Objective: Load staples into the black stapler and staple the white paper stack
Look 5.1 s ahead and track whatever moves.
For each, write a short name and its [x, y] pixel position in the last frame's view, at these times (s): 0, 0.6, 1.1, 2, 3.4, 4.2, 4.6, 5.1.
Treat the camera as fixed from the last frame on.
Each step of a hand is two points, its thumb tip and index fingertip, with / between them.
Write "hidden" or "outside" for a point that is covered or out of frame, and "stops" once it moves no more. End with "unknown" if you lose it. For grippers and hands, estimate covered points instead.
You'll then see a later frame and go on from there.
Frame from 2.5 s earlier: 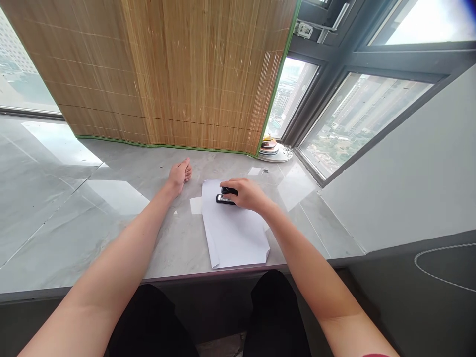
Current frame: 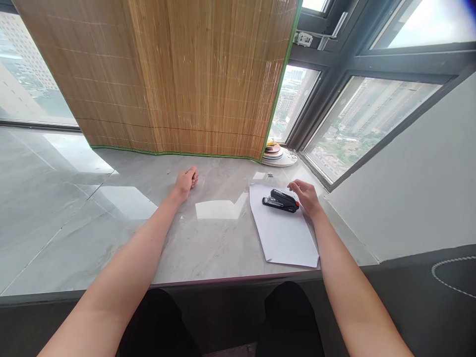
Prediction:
black stapler: [281, 201] [281, 203] [269, 201] [181, 204] [176, 203] stops
white paper stack: [283, 227] [284, 227] [273, 227] [179, 236] [173, 232] stops
small strip of staples: [270, 176] [270, 176] [258, 175] [178, 174] stops
left hand: [198, 165]/[193, 179] [199, 166]/[192, 179] [194, 166]/[190, 178] [122, 218]/[106, 213] [115, 220]/[106, 216] [116, 231]/[107, 222] [109, 232]/[121, 221] [190, 227]/[170, 215]
right hand: [289, 184]/[286, 191] [281, 195]/[268, 177] [257, 194]/[254, 179] [171, 192]/[176, 178] [310, 217]/[316, 226] [305, 219]/[313, 227] stops

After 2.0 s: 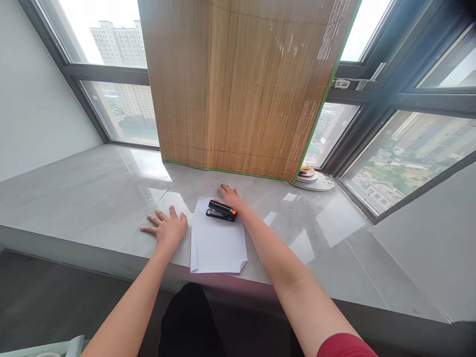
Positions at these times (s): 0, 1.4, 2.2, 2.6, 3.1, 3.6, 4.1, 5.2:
black stapler: [222, 210] [219, 209] [219, 209] [219, 209] [219, 210] [259, 216] [262, 218] [262, 220]
white paper stack: [218, 237] [215, 232] [215, 232] [215, 232] [216, 232] [257, 240] [260, 243] [260, 243]
left hand: [181, 214]/[170, 208] [177, 214]/[170, 210] [177, 222]/[171, 215] [178, 221]/[182, 216] [229, 231]/[214, 217] [269, 240]/[252, 223] [254, 223]/[248, 217] [242, 226]/[241, 219]
right hand: [215, 199]/[218, 189] [348, 243]/[355, 255] [343, 244]/[353, 255] [344, 244]/[355, 256] [343, 245]/[354, 257] [344, 246]/[355, 256] [342, 246]/[352, 255] [273, 224]/[269, 211]

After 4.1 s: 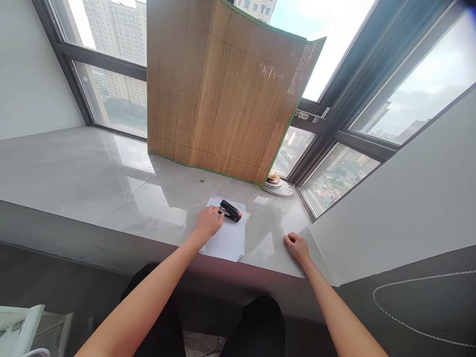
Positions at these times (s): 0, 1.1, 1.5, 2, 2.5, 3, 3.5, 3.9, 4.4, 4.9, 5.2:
left hand: [222, 215]/[219, 210] [213, 217]/[213, 212] [213, 217]/[213, 211] [215, 219]/[213, 210] [215, 220]/[212, 210] [216, 220]/[212, 210] [216, 219]/[212, 210] [199, 199]/[209, 199] [198, 203]/[199, 208] [208, 212]/[203, 223] [203, 211]/[203, 219]
right hand: [286, 237]/[291, 245] [237, 217]/[236, 207] [242, 223]/[241, 210] [243, 225]/[242, 213] [243, 225]/[242, 213] [236, 219]/[239, 212] [231, 217]/[231, 211] [234, 211]/[225, 209] [234, 213]/[229, 210] [227, 214]/[229, 209] [217, 219]/[217, 211]

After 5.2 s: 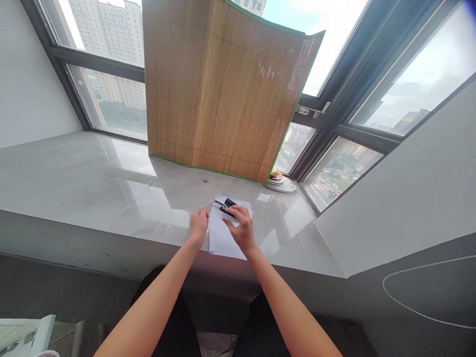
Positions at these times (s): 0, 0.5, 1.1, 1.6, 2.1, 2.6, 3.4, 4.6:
small strip of staples: [205, 181] [205, 181] [205, 181] [205, 181] [205, 181] [205, 181] [205, 181] [211, 198]
small strip of staples: hidden hidden [255, 216] [267, 197] hidden hidden [269, 197] [269, 197]
left hand: [208, 210]/[209, 218] [228, 219]/[234, 232] [196, 201]/[194, 198] [190, 206]/[184, 201] [189, 206]/[184, 200] [190, 206]/[184, 200] [189, 203]/[188, 201] [214, 192]/[216, 191]
right hand: [223, 217]/[223, 209] [225, 240]/[218, 237] [255, 214]/[256, 212] [265, 200]/[264, 197] [261, 190]/[257, 188] [270, 196]/[266, 190] [266, 219]/[265, 219] [267, 218]/[266, 219]

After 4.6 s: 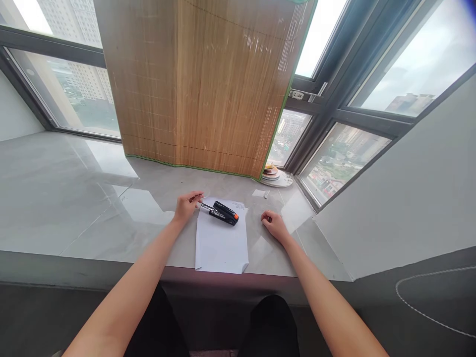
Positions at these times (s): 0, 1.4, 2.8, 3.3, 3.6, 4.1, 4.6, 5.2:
black stapler: [224, 213] [224, 213] [228, 212] [250, 196] [261, 197] [266, 192] [261, 202] [258, 201]
white paper stack: [222, 236] [222, 236] [222, 236] [222, 236] [229, 237] stops
left hand: [202, 195]/[205, 193] [210, 208]/[211, 207] [210, 210]/[217, 203] [217, 195]/[221, 196] [232, 201]/[231, 203] [231, 197]/[231, 201] [230, 198]/[229, 201] [238, 213]/[245, 209]
right hand: [265, 220]/[263, 221] [265, 220]/[263, 220] [226, 217]/[231, 218] [249, 200]/[251, 198] [261, 198]/[263, 198] [264, 195]/[268, 189] [261, 204]/[260, 198] [256, 201]/[252, 196]

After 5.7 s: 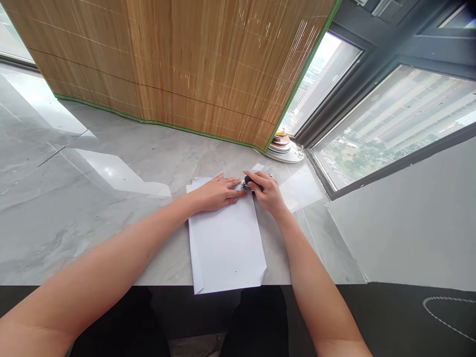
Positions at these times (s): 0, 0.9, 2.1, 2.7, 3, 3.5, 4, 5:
black stapler: [254, 184] [249, 184] [258, 177] [263, 178] [258, 177] [230, 193] [276, 200] [274, 201]
white paper stack: [226, 237] [226, 236] [224, 236] [224, 237] [226, 236] [225, 230] [269, 229] [264, 228]
left hand: [235, 200]/[248, 197] [236, 199]/[247, 197] [236, 199]/[245, 197] [235, 200]/[242, 188] [235, 179]/[236, 165] [205, 148]/[201, 150] [207, 151]/[204, 155] [205, 156]/[198, 164]
right hand: [250, 181]/[241, 172] [247, 182]/[239, 175] [261, 174]/[255, 167] [263, 180]/[266, 173] [253, 178]/[258, 177] [230, 197]/[235, 196] [308, 182]/[305, 196] [269, 184]/[262, 174]

